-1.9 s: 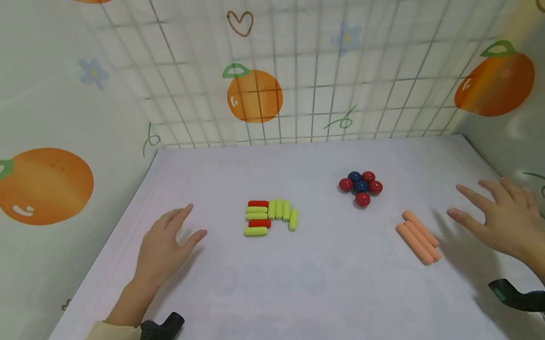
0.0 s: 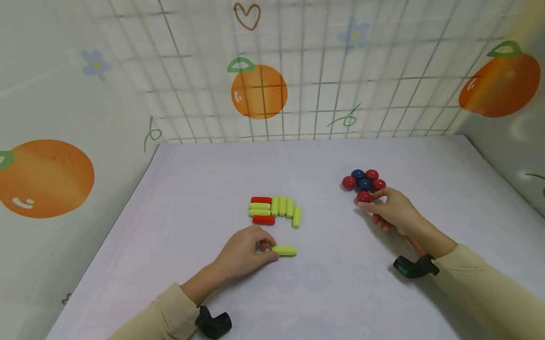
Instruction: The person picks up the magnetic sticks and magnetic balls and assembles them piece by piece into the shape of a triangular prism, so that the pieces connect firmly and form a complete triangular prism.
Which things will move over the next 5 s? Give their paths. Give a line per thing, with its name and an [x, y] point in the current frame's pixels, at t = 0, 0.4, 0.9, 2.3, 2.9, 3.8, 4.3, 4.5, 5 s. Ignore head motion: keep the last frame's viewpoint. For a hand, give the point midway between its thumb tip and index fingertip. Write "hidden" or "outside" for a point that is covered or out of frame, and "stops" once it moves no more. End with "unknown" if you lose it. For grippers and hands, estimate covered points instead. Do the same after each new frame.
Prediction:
short yellow-green magnetic stick: [284, 250] [284, 250] [285, 249] [292, 260] [294, 265] [299, 254] [299, 250] [299, 250] [299, 246]
red magnetic ball: [364, 197] [361, 200] [333, 225] [302, 242] [285, 245] [280, 246] stops
red magnetic ball: [379, 185] [379, 185] [379, 185] [379, 185] [379, 185] [380, 184] [378, 185] [376, 188] [354, 210]
left hand: [275, 253] [275, 253] [275, 253] [284, 263] [290, 249] [278, 248] stops
right hand: [364, 202] [356, 204] [330, 228] [305, 248] [299, 250] [381, 186] [374, 188] [374, 191] [350, 214]

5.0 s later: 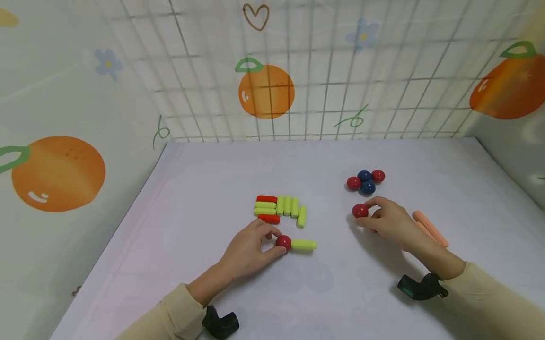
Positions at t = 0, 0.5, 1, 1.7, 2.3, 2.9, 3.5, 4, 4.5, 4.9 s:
red magnetic ball: [360, 212] [329, 235] [326, 240] [331, 246] stops
short red magnetic stick: [269, 219] [269, 219] [269, 219] [269, 219] [269, 219] [272, 220] [271, 228] [281, 232] [282, 231] [289, 234]
left hand: [281, 244] [281, 243] [283, 243] [283, 248] [258, 223] [266, 225] [265, 231] [274, 235] [274, 234] [282, 238]
right hand: [355, 215] [326, 238] [322, 244] [326, 250] stops

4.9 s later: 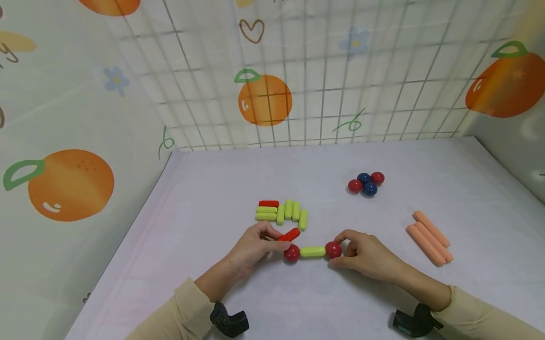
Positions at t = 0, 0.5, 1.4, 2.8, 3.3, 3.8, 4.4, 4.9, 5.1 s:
red magnetic ball: [333, 249] [333, 250] [333, 250] [331, 248] [331, 248] [335, 252] [339, 256] stops
short red magnetic stick: [290, 236] [298, 236] [307, 240] [297, 231] [301, 234] [304, 239] [311, 242] [308, 235] [307, 234]
left hand: [283, 241] [290, 239] [299, 243] [294, 239] [293, 241] [299, 247] [302, 243] stops
right hand: [329, 254] [329, 254] [329, 254] [328, 253] [327, 253] [331, 258] [334, 260] stops

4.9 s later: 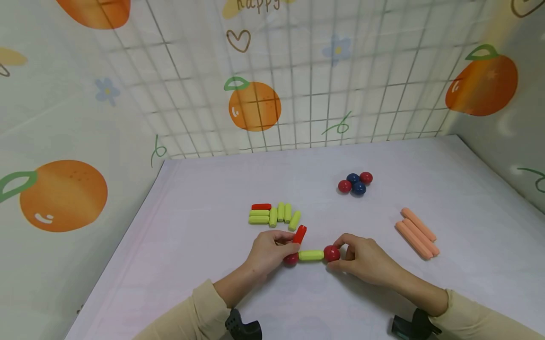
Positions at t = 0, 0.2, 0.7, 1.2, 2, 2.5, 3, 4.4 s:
blue magnetic ball: [359, 188] [359, 188] [359, 188] [359, 188] [359, 188] [359, 188] [359, 188] [347, 203]
left hand: [296, 241] [296, 240] [299, 241] [295, 249] stops
right hand: [327, 259] [329, 260] [332, 260] [332, 260] [331, 260] [352, 218] [356, 196] [345, 205]

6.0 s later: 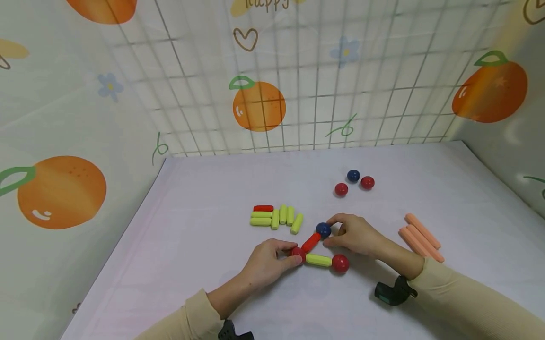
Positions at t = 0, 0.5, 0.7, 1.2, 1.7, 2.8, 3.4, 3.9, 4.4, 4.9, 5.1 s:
short yellow-green magnetic stick: [319, 261] [323, 261] [328, 262] [328, 272] [310, 271] [303, 268] stops
red magnetic ball: [298, 255] [303, 262] [308, 269] [323, 294] [303, 293] [295, 290] stops
red magnetic ball: [340, 263] [344, 259] [345, 253] [334, 250] [316, 250] [310, 250] [310, 250] [310, 252] stops
short red magnetic stick: [311, 243] [309, 246] [310, 250] [309, 274] [290, 273] [282, 271] stops
blue magnetic ball: [323, 230] [316, 230] [313, 233] [296, 255] [278, 255] [271, 252] stops
short yellow-green magnetic stick: [297, 224] [297, 224] [297, 224] [297, 224] [297, 224] [295, 228] [295, 228] [289, 239] [290, 244] stops
left hand: [299, 254] [302, 263] [308, 272] [292, 250] [277, 253] [270, 252] stops
right hand: [322, 234] [334, 245] [343, 254] [328, 253] [311, 252] [300, 227] [299, 231] [294, 242] [294, 248] stops

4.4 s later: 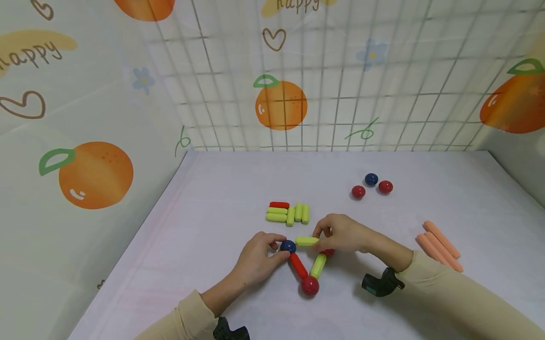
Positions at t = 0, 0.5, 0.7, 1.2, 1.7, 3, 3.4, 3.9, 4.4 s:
short yellow-green magnetic stick: [318, 265] [319, 266] [319, 266] [319, 266] [321, 268] [355, 255] [355, 254] stops
red magnetic ball: [310, 285] [309, 285] [309, 285] [310, 285] [312, 286] [345, 271] stops
red magnetic ball: [328, 252] [329, 253] [329, 253] [330, 255] [329, 249] [366, 239] [365, 238] stops
short red magnetic stick: [298, 265] [298, 266] [297, 266] [299, 266] [300, 267] [335, 253] stops
blue magnetic ball: [288, 247] [287, 247] [287, 247] [287, 247] [290, 248] [325, 234] stops
short yellow-green magnetic stick: [307, 241] [307, 244] [307, 244] [307, 246] [310, 247] [346, 237] stops
left hand: [286, 247] [285, 247] [285, 247] [286, 247] [288, 248] [323, 234] [288, 218] [271, 219] [273, 221]
right hand: [311, 245] [311, 247] [311, 247] [312, 249] [316, 251] [359, 240] [360, 239] stops

